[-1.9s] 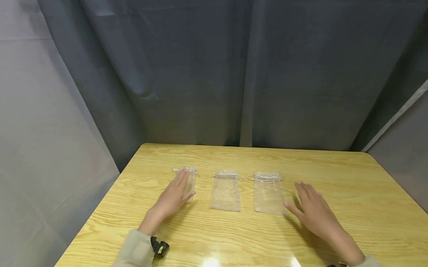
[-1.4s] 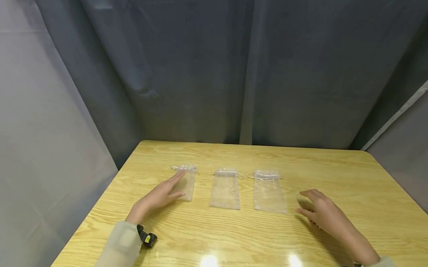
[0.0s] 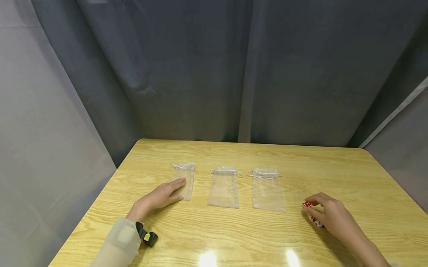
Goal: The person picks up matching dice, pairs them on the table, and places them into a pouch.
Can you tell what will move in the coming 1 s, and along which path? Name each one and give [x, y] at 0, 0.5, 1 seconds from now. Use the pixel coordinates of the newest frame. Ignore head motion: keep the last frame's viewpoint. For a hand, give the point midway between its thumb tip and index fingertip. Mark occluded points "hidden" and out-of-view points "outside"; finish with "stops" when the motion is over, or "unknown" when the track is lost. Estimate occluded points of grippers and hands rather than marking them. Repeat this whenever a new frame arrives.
red die with white pips: [307, 205] [308, 204] [293, 206]
right hand: [307, 204] [310, 202] [296, 204]

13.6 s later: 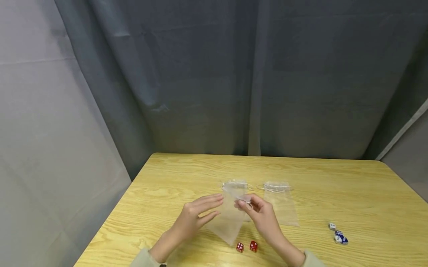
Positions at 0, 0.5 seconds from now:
left hand: [227, 205] [222, 194]

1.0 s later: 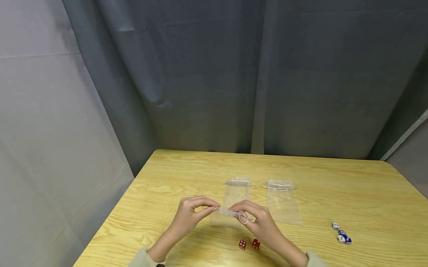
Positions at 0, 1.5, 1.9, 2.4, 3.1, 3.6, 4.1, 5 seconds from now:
red die with white pips: [256, 244] [256, 244] [256, 244] [256, 244] [256, 244] [255, 242] [254, 230] [235, 223]
left hand: [225, 205] [218, 217] [218, 221] [217, 219] [217, 220] [218, 221] [220, 222] [226, 223]
right hand: [238, 210] [236, 217] [232, 218] [238, 213] [252, 230] [256, 243] [257, 229] [239, 222]

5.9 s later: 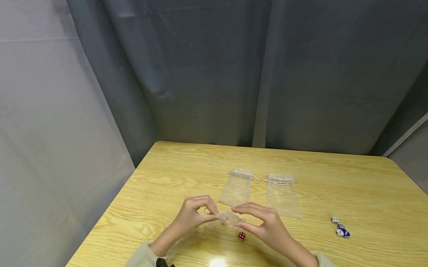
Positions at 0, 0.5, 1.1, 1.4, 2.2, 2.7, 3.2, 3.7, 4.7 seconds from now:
red die with white pips: [241, 237] [241, 237] [242, 235] [241, 236] [248, 223] [250, 219] [235, 218] [237, 219] [229, 219]
red die with white pips: [225, 219] [219, 218] [217, 217] [217, 217] [218, 218] [219, 220] [220, 221] [220, 222] [220, 226]
right hand: [240, 214] [254, 212] [243, 234] [244, 238] [252, 222] [253, 217] [239, 217] [242, 217] [245, 215]

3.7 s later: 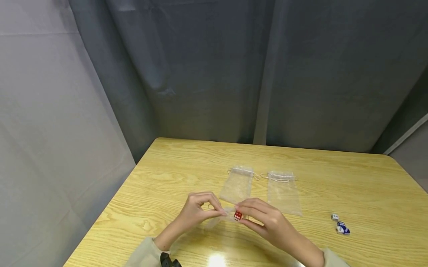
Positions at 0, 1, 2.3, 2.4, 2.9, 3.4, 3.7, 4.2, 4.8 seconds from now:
small sheer white drawstring pouch: [226, 218] [228, 219] [222, 218] [222, 218] [221, 220] [220, 214] [220, 215] [222, 211] [216, 210]
red die with white pips: [238, 216] [231, 216] [226, 219] [227, 220] [225, 222] [225, 223] [226, 223] [226, 220] [221, 220]
left hand: [229, 211] [225, 208] [210, 210] [210, 210] [206, 211] [201, 196] [201, 195] [195, 190] [187, 188]
right hand: [243, 214] [246, 212] [240, 215] [241, 214] [247, 209] [250, 207] [253, 206] [259, 204] [253, 201]

